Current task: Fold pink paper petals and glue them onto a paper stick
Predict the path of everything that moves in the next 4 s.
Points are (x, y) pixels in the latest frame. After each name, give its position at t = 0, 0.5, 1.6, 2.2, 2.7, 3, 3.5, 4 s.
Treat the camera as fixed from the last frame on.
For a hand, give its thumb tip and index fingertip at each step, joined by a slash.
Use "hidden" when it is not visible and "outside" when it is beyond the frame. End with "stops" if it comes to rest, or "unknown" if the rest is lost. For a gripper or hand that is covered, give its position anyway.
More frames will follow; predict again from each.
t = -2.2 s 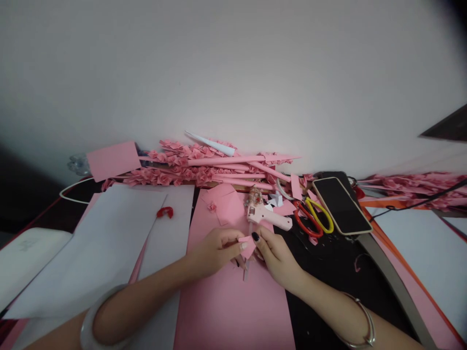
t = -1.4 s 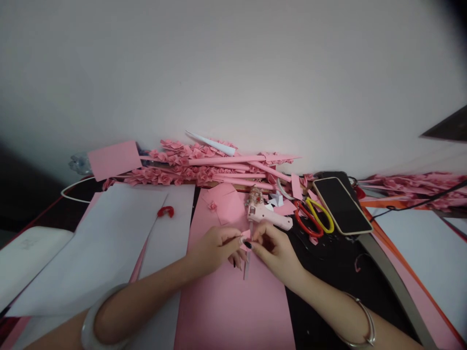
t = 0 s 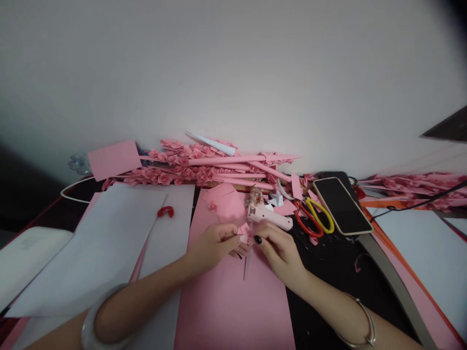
left hand: (247, 237)/(244, 246) (250, 242)/(247, 249) (244, 231)/(245, 237) (248, 238)/(248, 234) (248, 242)/(253, 231) stops
right hand: (257, 237)/(257, 247) (253, 237)/(262, 253) (259, 236)/(258, 242) (248, 247)/(253, 239) (245, 248)/(251, 240) (245, 247)/(251, 240) (246, 246)/(250, 240) (251, 241)/(253, 241)

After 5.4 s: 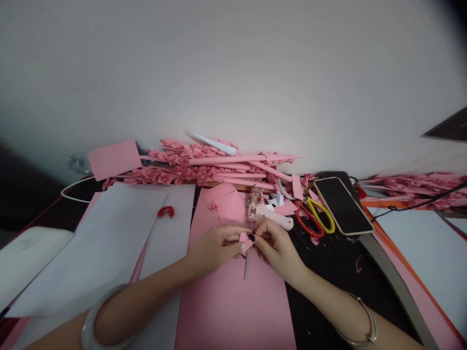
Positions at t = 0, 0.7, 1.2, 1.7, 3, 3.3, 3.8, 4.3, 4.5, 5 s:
left hand: (250, 244)/(256, 237) (249, 245)/(250, 244) (249, 244)/(249, 242) (247, 243)/(249, 235) (248, 239)/(250, 244) (248, 242)/(249, 245) (249, 237)/(250, 242) stops
right hand: (253, 235)/(259, 242) (254, 234)/(259, 240) (249, 239)/(260, 248) (253, 240)/(260, 251) (256, 236)/(256, 238) (253, 237)/(261, 243) (250, 243)/(256, 247) (250, 244)/(256, 248) (258, 234)/(265, 245) (252, 239)/(262, 250)

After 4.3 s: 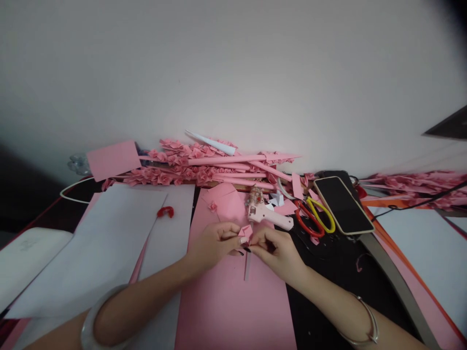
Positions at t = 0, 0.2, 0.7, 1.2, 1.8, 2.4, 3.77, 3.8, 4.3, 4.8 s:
left hand: (247, 240)/(246, 241) (248, 240)/(245, 240) (248, 243)/(247, 241) (248, 241)/(246, 246) (248, 240)/(247, 245) (251, 244)/(248, 248) (247, 238)/(249, 245) (247, 238)/(249, 245) (248, 241)/(249, 248) (249, 245)/(247, 252)
right hand: (249, 244)/(255, 248) (257, 234)/(264, 245) (251, 239)/(262, 250) (253, 238)/(261, 250) (260, 231)/(262, 241) (257, 236)/(258, 242) (256, 243)/(248, 238) (256, 243)/(248, 238) (254, 248)/(246, 242) (253, 251)/(245, 245)

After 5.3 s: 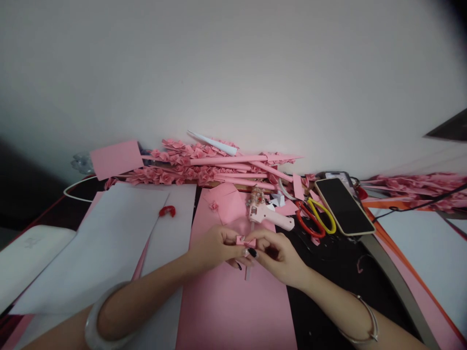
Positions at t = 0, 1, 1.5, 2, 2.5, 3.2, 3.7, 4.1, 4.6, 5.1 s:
small folded pink paper petal: (245, 242) (250, 252) (247, 254) (248, 249) (246, 259) (250, 238) (248, 236) stops
left hand: (251, 250)/(248, 257) (258, 258)/(254, 272) (257, 264)/(253, 273) (252, 253)/(241, 262) (243, 266)/(234, 270) (250, 244)/(245, 241) (250, 241)/(250, 249) (248, 242)/(252, 244) (251, 241)/(251, 249) (251, 244)/(252, 253)
right hand: (253, 252)/(246, 246) (258, 241)/(256, 244) (251, 253)/(259, 267) (262, 239)/(267, 251) (246, 271)/(257, 269) (255, 242)/(256, 252) (257, 237)/(262, 243) (256, 242)/(252, 236) (254, 248)/(245, 239) (256, 250)/(243, 241)

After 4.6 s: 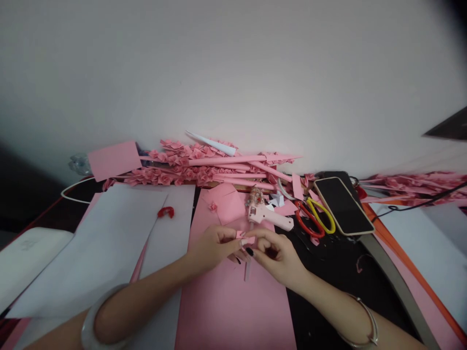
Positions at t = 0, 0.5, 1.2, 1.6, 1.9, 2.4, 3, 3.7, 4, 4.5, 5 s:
small folded pink paper petal: (244, 238) (243, 237) (248, 257) (249, 253) (248, 238) (249, 239) (248, 241) (248, 242) (248, 244) (249, 246) (246, 240)
left hand: (250, 242)/(250, 250) (250, 245)/(252, 254) (253, 263)/(251, 274) (253, 255)/(251, 265) (246, 244)/(248, 251) (247, 237)/(249, 251) (242, 234)/(245, 251) (244, 240)/(245, 247) (246, 240)/(246, 250) (250, 243)/(247, 252) (247, 240)/(246, 244)
right hand: (253, 249)/(244, 240) (255, 251)/(242, 242) (250, 252)/(258, 266) (254, 243)/(260, 256) (262, 233)/(260, 240) (255, 238)/(255, 243) (254, 238)/(255, 244) (252, 240)/(258, 252) (252, 241)/(259, 254) (251, 244)/(264, 259) (251, 245)/(249, 252)

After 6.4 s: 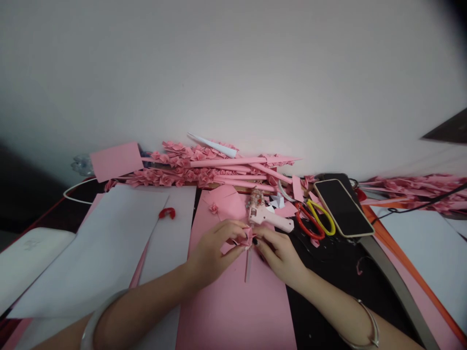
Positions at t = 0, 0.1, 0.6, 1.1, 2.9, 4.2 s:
small folded pink paper petal: (246, 237) (246, 237) (248, 239) (248, 246) (247, 248) (244, 234)
left hand: (245, 244)/(246, 241) (244, 242)/(245, 241) (247, 241)/(244, 236) (250, 250)/(246, 234) (252, 260)/(254, 237) (246, 233)/(242, 237)
right hand: (257, 240)/(246, 238) (257, 240)/(247, 240) (255, 241)/(257, 250) (253, 246)/(260, 257) (249, 249)/(259, 263) (255, 239)/(249, 227)

